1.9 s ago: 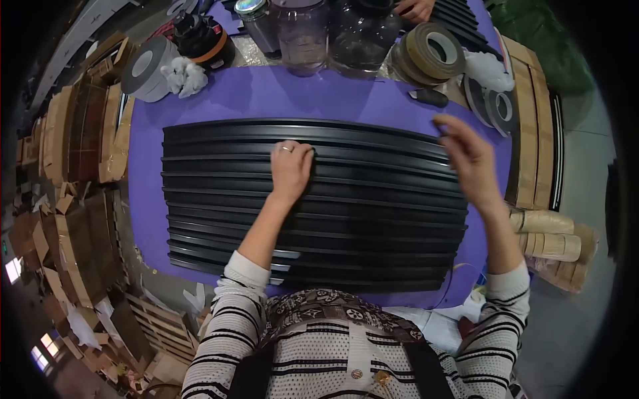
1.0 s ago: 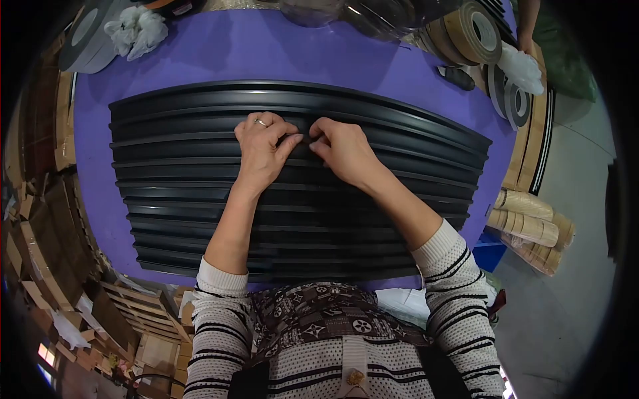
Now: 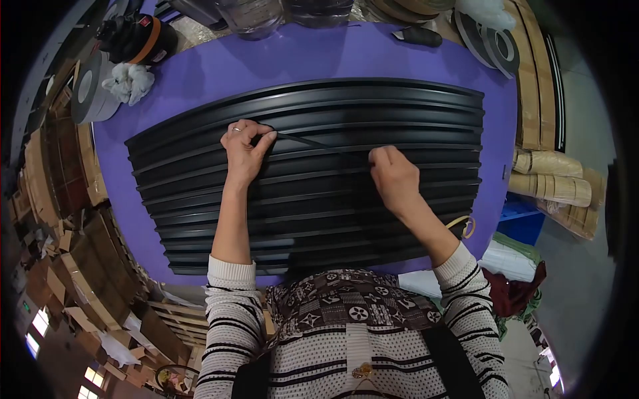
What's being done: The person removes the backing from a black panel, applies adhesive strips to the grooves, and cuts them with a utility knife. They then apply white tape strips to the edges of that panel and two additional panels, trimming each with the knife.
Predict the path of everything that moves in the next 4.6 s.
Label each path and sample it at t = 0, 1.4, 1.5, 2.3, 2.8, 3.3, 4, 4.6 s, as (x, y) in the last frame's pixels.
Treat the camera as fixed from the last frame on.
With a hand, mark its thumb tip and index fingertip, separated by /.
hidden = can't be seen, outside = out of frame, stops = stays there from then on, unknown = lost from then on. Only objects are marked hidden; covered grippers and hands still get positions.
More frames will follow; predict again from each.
black adhesive strip with tan backing: (324, 147) (488, 205) (489, 204) (490, 215) (485, 139) (515, 170) (543, 265) (512, 290)
left hand: (274, 135)/(270, 132) (274, 136)/(265, 135) (275, 135)/(265, 135) (478, 131)/(479, 127) (480, 130)/(479, 127) (495, 161)/(500, 173) (313, 102)/(313, 96) (323, 264)/(329, 246)
right hand: (374, 166)/(373, 159) (479, 130)/(481, 132) (479, 130)/(482, 133) (486, 133)/(488, 129) (487, 138)/(490, 136) (540, 145)/(537, 139) unknown

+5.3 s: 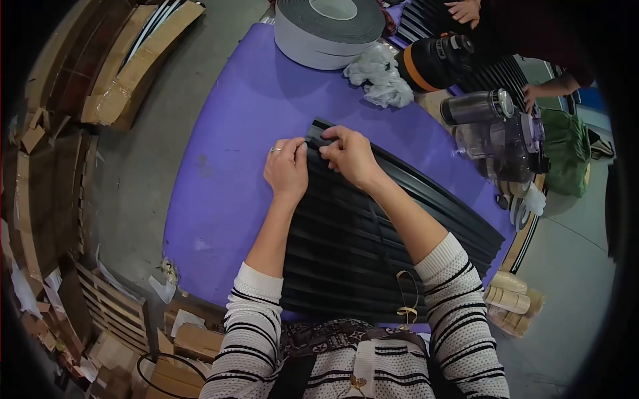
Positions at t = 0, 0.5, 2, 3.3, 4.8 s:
black adhesive strip with tan backing: (391, 264) (389, 265) (441, 269) (504, 341) (487, 290)
left hand: (302, 144)/(302, 142) (307, 139)/(302, 144) (298, 136)/(293, 140) (509, 322)/(516, 306) (438, 206)/(438, 204)
right hand: (324, 147)/(324, 145) (320, 146)/(324, 147) (452, 216)/(453, 217) (555, 349)/(556, 346) (497, 248)/(497, 249)

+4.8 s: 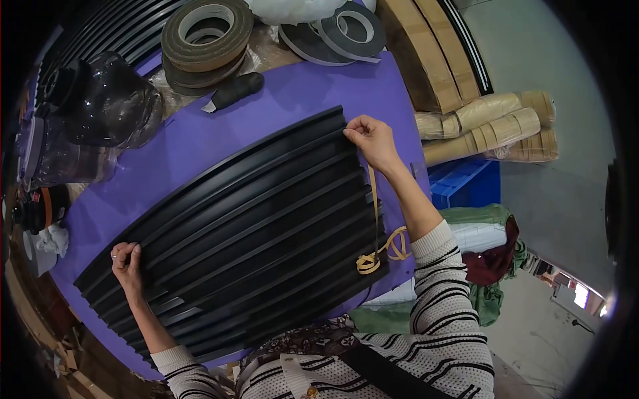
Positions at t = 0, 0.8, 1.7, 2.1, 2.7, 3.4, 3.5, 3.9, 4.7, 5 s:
black adhesive strip with tan backing: (376, 224) (379, 222) (346, 257) (365, 361) outside outside outside (249, 360) (123, 374) (128, 356)
left hand: (137, 247)/(136, 247) (348, 132)/(348, 127) (336, 223)/(345, 215) (345, 314)/(351, 300) (233, 366)/(221, 364) outside (211, 393)/(215, 384) (119, 309)/(121, 307) (72, 291)/(71, 287) (76, 288)/(78, 285)
right hand: (346, 131)/(349, 130) (356, 132)/(353, 124) (326, 135)/(316, 113) outside unknown

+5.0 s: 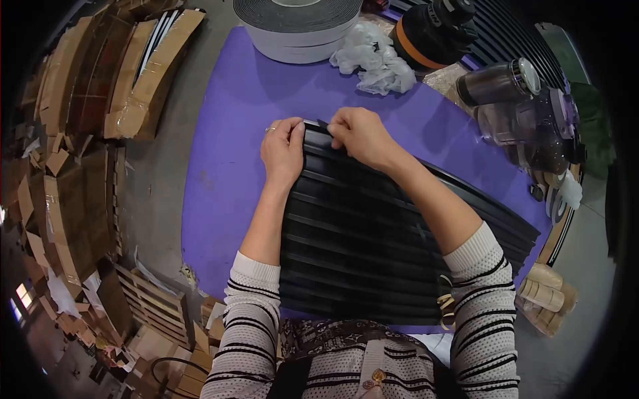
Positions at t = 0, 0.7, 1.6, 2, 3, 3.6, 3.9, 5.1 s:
black adhesive strip with tan backing: (444, 299) (431, 291) (487, 283) (485, 273) (480, 273) (502, 289) (512, 292) (524, 288)
left hand: (299, 124)/(299, 124) (306, 123)/(301, 125) (290, 121)/(288, 119) (293, 121)/(291, 119) (293, 119)/(288, 111) (450, 173)/(445, 169) (524, 271)/(524, 264) (492, 198)/(495, 194)
right hand: (334, 127)/(336, 134) (326, 126)/(328, 128) (504, 219)/(503, 210) (495, 205)/(495, 205) (495, 204)/(494, 205) (562, 257)/(561, 252) (578, 324)/(580, 320) (540, 237)/(540, 235)

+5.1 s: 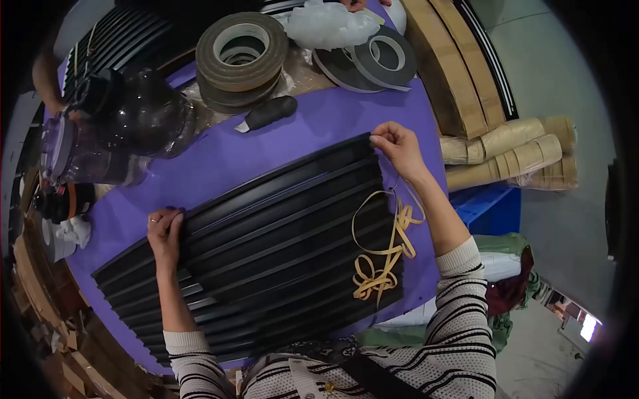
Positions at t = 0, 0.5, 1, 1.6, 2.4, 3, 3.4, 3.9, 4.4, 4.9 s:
black adhesive strip with tan backing: (392, 244) (390, 245) (391, 246) (391, 243) (383, 218) (326, 330) outside outside (390, 374) (405, 378)
left hand: (180, 215)/(178, 210) (181, 216)/(179, 214) (181, 215)/(179, 215) (340, 152)/(336, 142) (363, 141)/(359, 136) (317, 309)/(331, 294) outside outside (285, 383)/(289, 375) (389, 306)/(392, 301)
right hand: (372, 138)/(371, 134) (371, 139)/(373, 139) (371, 136)/(375, 138) (374, 136)/(376, 135) (374, 153)/(374, 149) (291, 304)/(296, 290) outside unknown

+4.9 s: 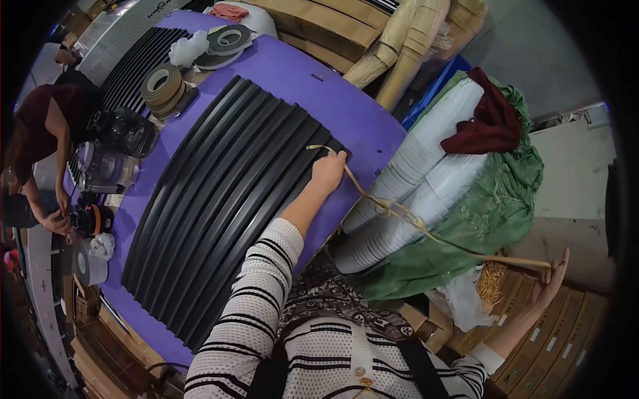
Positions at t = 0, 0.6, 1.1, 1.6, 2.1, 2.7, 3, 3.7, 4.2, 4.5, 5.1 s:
left hand: (339, 163)/(340, 158) (279, 285)/(279, 269) (239, 331)/(234, 323) (204, 333)/(191, 331) (200, 350)/(191, 353) (124, 283)/(118, 289) (131, 273)/(121, 277) stops
right hand: (563, 264)/(561, 254) (380, 169)/(382, 165) (381, 158)/(394, 147) (200, 277)/(195, 279) unknown

